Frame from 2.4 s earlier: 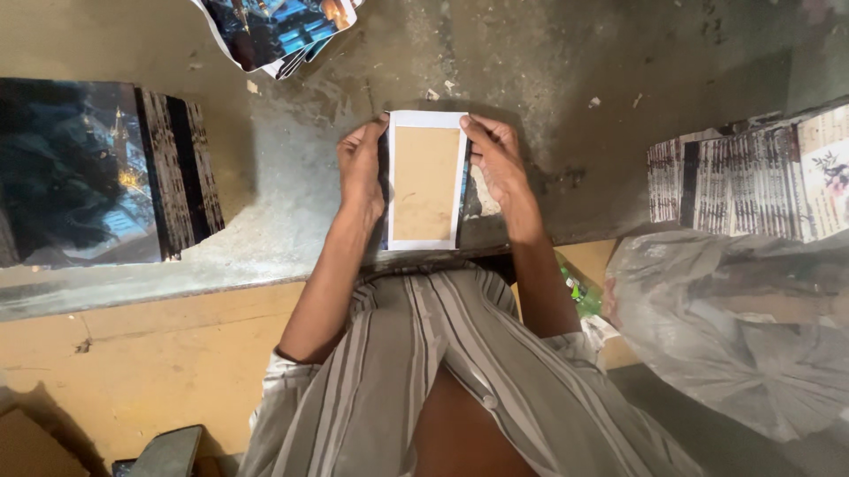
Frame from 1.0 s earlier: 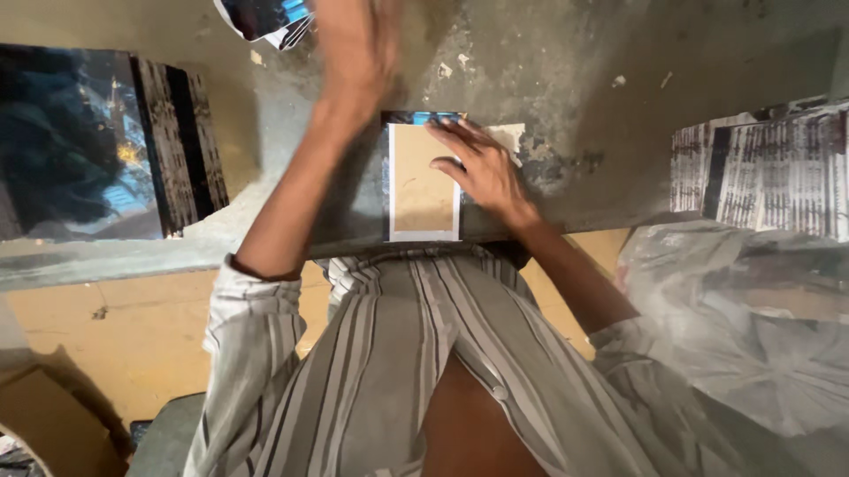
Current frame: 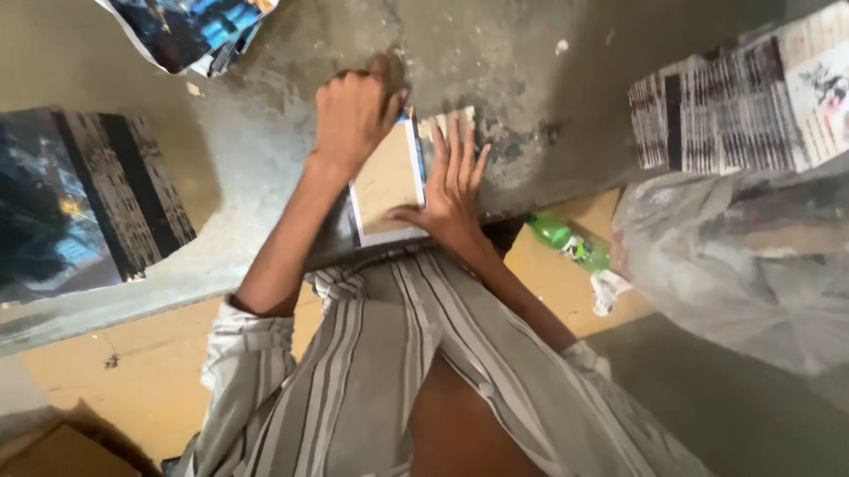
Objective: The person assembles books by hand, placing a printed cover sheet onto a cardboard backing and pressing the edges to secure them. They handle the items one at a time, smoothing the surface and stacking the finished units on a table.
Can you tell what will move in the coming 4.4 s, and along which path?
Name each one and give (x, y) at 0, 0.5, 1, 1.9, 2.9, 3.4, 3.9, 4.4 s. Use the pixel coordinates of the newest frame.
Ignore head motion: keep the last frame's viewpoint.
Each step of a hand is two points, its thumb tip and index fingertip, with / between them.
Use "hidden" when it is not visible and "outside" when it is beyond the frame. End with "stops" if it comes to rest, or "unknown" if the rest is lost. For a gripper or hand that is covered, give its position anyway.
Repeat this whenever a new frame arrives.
cardboard cover with blue printed sheet: (387, 179) (437, 151) (392, 167) (382, 197) (382, 198) (379, 199) (348, 181) (20, 219)
left hand: (401, 93)/(380, 79) (380, 200)/(384, 188) (325, 130)/(356, 145) (348, 177)/(344, 133) (401, 114)/(411, 88) (437, 105)/(446, 81) (304, 174)/(309, 157) (86, 248)/outside
right hand: (383, 212)/(443, 123) (452, 135)/(460, 102) (448, 119)/(426, 124) (404, 154)/(398, 144) (390, 193)/(404, 154) (389, 187)/(456, 127) (376, 215)/(432, 142) (356, 190)/(372, 128)

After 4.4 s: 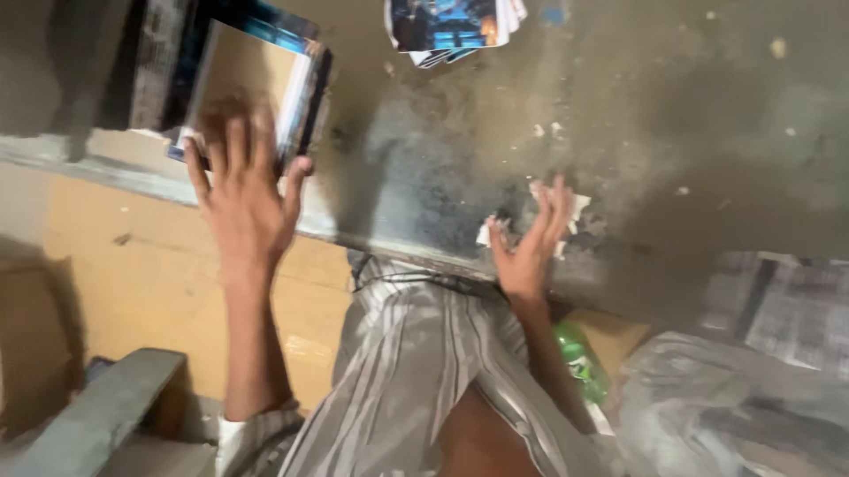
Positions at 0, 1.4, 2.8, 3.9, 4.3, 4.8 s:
cardboard cover with blue printed sheet: (447, 20) (511, 234) (529, 209) (539, 200) (524, 172) (533, 166)
left hand: (291, 148)/(240, 102) (467, 225)/(497, 203) (515, 181)/(479, 184) (513, 192)/(542, 169) (478, 176)/(486, 136) (516, 138)/(497, 128)
right hand: (492, 223)/(544, 185) (546, 239)/(545, 212) (518, 229)/(630, 192) (552, 214)/(561, 184) (556, 216)/(624, 187) (514, 205)/(617, 173)

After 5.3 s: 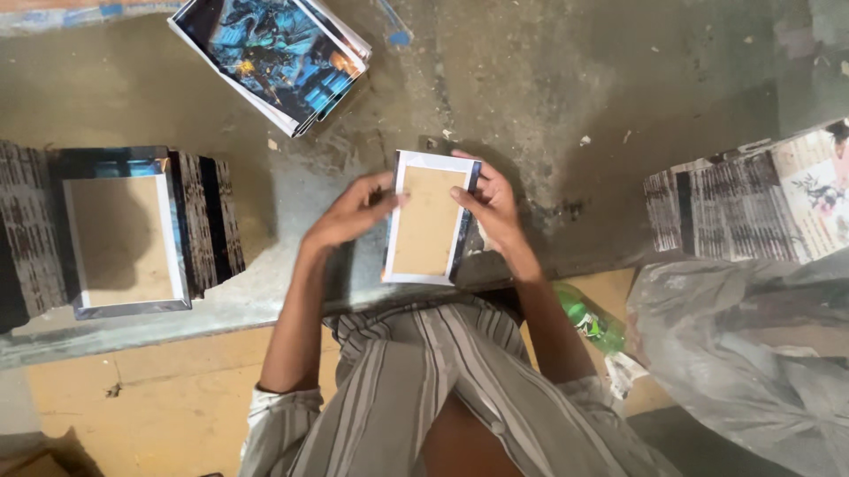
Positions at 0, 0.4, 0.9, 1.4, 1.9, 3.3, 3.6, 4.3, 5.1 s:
cardboard cover with blue printed sheet: (430, 219) (420, 221) (428, 217) (436, 228) (408, 257) (385, 255) (383, 261) (395, 223) (422, 237)
left hand: (398, 188)/(409, 193) (386, 165)/(389, 190) (387, 169)/(393, 169) (383, 201)/(395, 184) (356, 216)/(356, 208) (388, 168)/(386, 136) (416, 154)/(419, 127) (404, 161)/(373, 182) (375, 186)/(397, 212)
right hand: (455, 189)/(465, 155) (470, 169)/(459, 171) (464, 159)/(458, 153) (471, 174)/(472, 161) (419, 205)/(418, 193) (384, 236)/(395, 189) (384, 249)/(439, 175) (406, 246)/(488, 192) (487, 195)/(458, 195)

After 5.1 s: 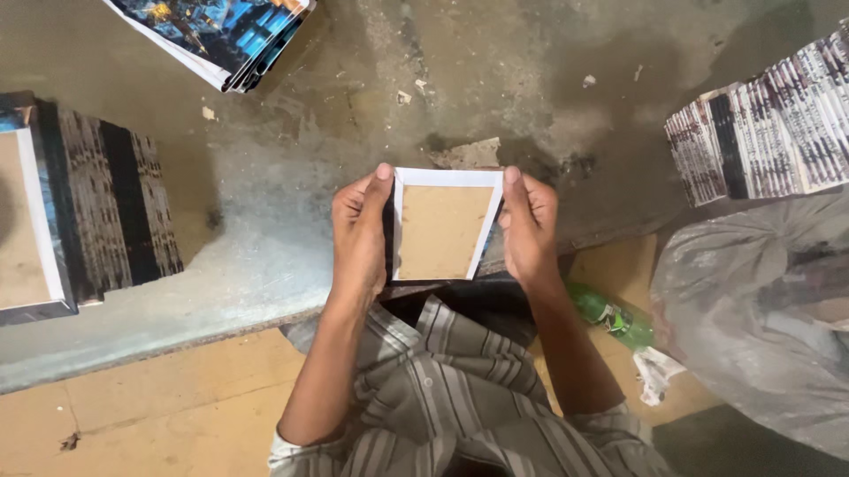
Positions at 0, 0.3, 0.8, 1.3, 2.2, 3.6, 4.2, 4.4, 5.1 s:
cardboard cover with blue printed sheet: (442, 225) (441, 228) (442, 243) (423, 247) (419, 253) outside outside stops
cardboard cover with blue printed sheet: (212, 29) (212, 29) (212, 29) (212, 29) (212, 29) (212, 29) outside outside outside
left hand: (384, 168)/(411, 197) (414, 189)/(419, 190) (378, 209)/(383, 161) (407, 241)/(404, 187) (438, 162)/(454, 129) (126, 290)/(20, 241) (186, 56)/(180, 24) (159, 66)/(171, 51) outside
right hand: (515, 172)/(479, 175) (489, 182)/(471, 180) (468, 192)/(461, 178) (441, 203)/(442, 195) (435, 245)/(443, 198) (473, 220)/(538, 172) (448, 206)/(484, 176) (452, 208)/(479, 180) (449, 208)/(470, 184)

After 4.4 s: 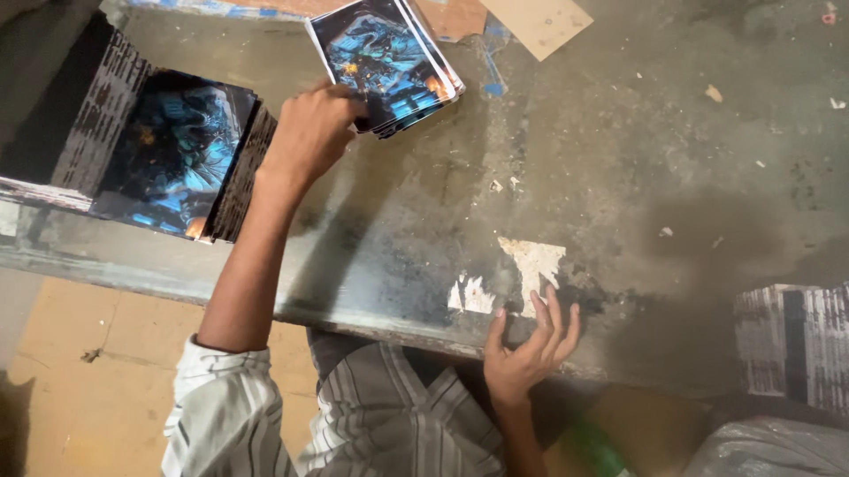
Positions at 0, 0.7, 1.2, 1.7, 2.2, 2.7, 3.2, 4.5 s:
cardboard cover with blue printed sheet: (383, 61) (384, 42) (471, 254) (456, 278) (353, 298) (217, 296) (426, 354) (476, 296)
cardboard cover with blue printed sheet: hidden (394, 49) (477, 258) (467, 280) (497, 274) (419, 76) (353, 153) (353, 153)
left hand: (347, 125)/(359, 119) (368, 73)/(363, 62) (485, 235)/(486, 228) (462, 279)/(474, 271) (308, 266)/(327, 266) (68, 336)/(106, 303) (393, 309)/(392, 239) (446, 295)/(473, 271)
right hand: (503, 308)/(535, 294) (500, 307)/(527, 294) (454, 308)/(500, 245) (488, 288)/(502, 268) (580, 284)/(575, 278) (525, 156)/(511, 136) (477, 378)/(474, 355) (474, 331)/(507, 276)

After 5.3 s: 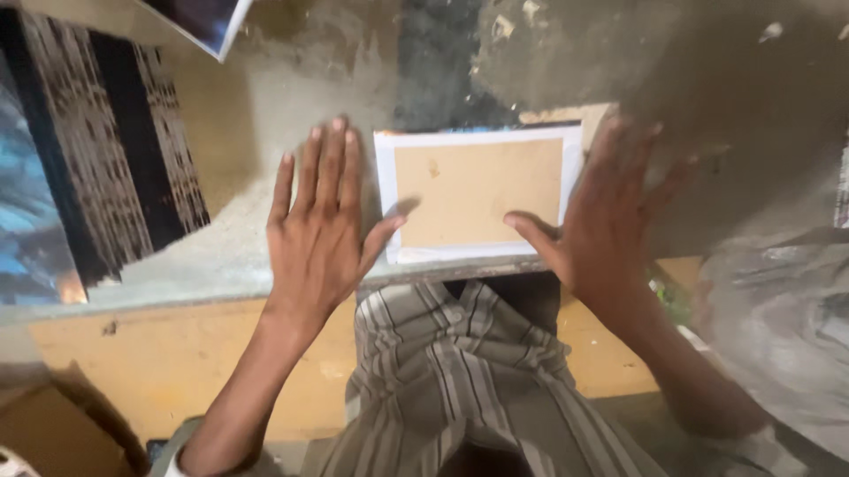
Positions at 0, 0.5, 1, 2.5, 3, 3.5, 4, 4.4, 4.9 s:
cardboard cover with blue printed sheet: (478, 193) (497, 156) (463, 253) (455, 223) (479, 206) (447, 184) (481, 230) (480, 229) (467, 243)
left hand: (404, 213)/(347, 131) (430, 180)/(404, 189) (347, 241)/(400, 155) (429, 221)/(447, 185) (432, 224)/(384, 152) (409, 174)/(390, 183) (443, 159)/(464, 184) (436, 147)/(456, 172) (429, 160)/(440, 144)
right hand: (500, 221)/(604, 123) (489, 229)/(646, 156) (547, 277)/(538, 240) (470, 251)/(504, 163) (506, 246)/(583, 160) (464, 248)/(576, 157) (565, 172)/(530, 179) (550, 170)/(529, 174) (511, 174)/(517, 155)

